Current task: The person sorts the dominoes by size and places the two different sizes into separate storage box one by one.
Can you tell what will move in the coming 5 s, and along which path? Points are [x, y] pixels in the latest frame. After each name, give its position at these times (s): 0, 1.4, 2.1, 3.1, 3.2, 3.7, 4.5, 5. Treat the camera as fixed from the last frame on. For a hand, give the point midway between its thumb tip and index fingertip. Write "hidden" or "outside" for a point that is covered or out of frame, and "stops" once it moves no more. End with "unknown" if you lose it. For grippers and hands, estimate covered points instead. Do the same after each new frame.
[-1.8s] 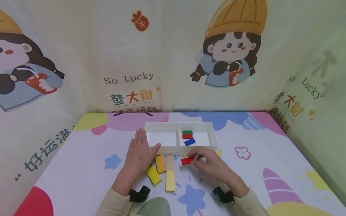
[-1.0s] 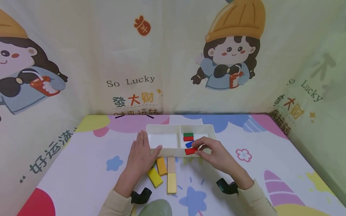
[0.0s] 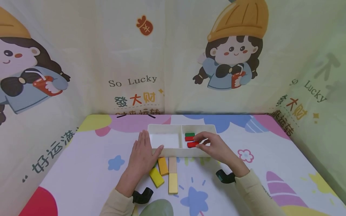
right hand: [195, 144] [210, 142] [211, 138] stops

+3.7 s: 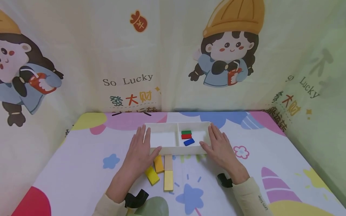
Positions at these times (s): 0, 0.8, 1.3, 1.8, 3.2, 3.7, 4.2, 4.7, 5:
large natural wood domino: [168, 163] [168, 163] [169, 163] [171, 171] [172, 160] [169, 152] [169, 145] [170, 139] [171, 137]
large pale yellow domino: [169, 181] [169, 181] [169, 181] [170, 191] stops
left hand: [153, 140] [170, 163] [171, 164] [175, 168] [174, 161] [171, 153] [170, 145] [171, 138] [172, 136]

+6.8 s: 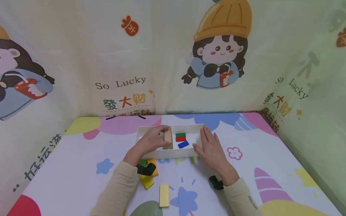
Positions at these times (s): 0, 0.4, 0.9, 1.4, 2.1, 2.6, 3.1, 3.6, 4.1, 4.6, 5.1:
large pale yellow domino: [164, 196] [164, 196] [164, 196] [164, 196] [164, 196] [164, 196] [164, 196] [164, 192] [164, 183] [164, 181] [164, 178]
left hand: [170, 137] [167, 135] [162, 137] [162, 146] [164, 172] [170, 187] [171, 197] [171, 195] [169, 185] [167, 183] [168, 179]

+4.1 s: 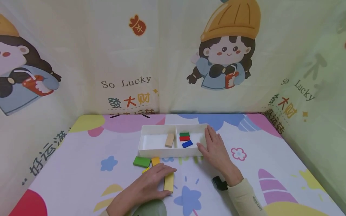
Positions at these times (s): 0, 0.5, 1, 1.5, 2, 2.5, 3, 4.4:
large pale yellow domino: [169, 182] [168, 180] [169, 177] [168, 174] [169, 173] [168, 164] [166, 153] [160, 136]
left hand: [174, 184] [172, 182] [172, 179] [171, 176] [171, 174] [168, 166] [166, 155] [160, 137]

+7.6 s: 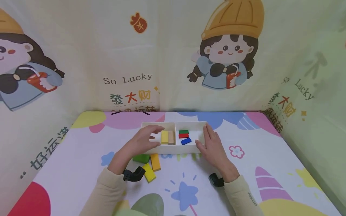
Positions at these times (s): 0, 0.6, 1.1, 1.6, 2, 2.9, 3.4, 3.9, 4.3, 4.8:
large orange domino: [156, 162] [156, 162] [156, 162] [156, 161] [156, 162] [158, 164] [163, 166] stops
left hand: [161, 137] [158, 145] [158, 156] [158, 161] [157, 163] [160, 166] [166, 167] stops

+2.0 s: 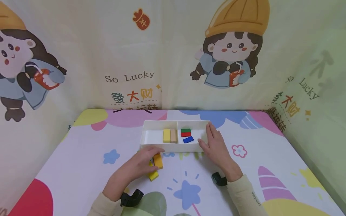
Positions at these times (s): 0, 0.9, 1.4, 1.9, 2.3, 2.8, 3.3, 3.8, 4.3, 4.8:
large orange domino: [158, 161] [161, 164] [166, 165] [166, 165] [167, 164] [167, 164] [167, 161] [164, 155] [161, 148] [160, 140]
left hand: [160, 162] [163, 165] [168, 166] [168, 167] [168, 167] [168, 166] [168, 163] [164, 157] [161, 149] [160, 140]

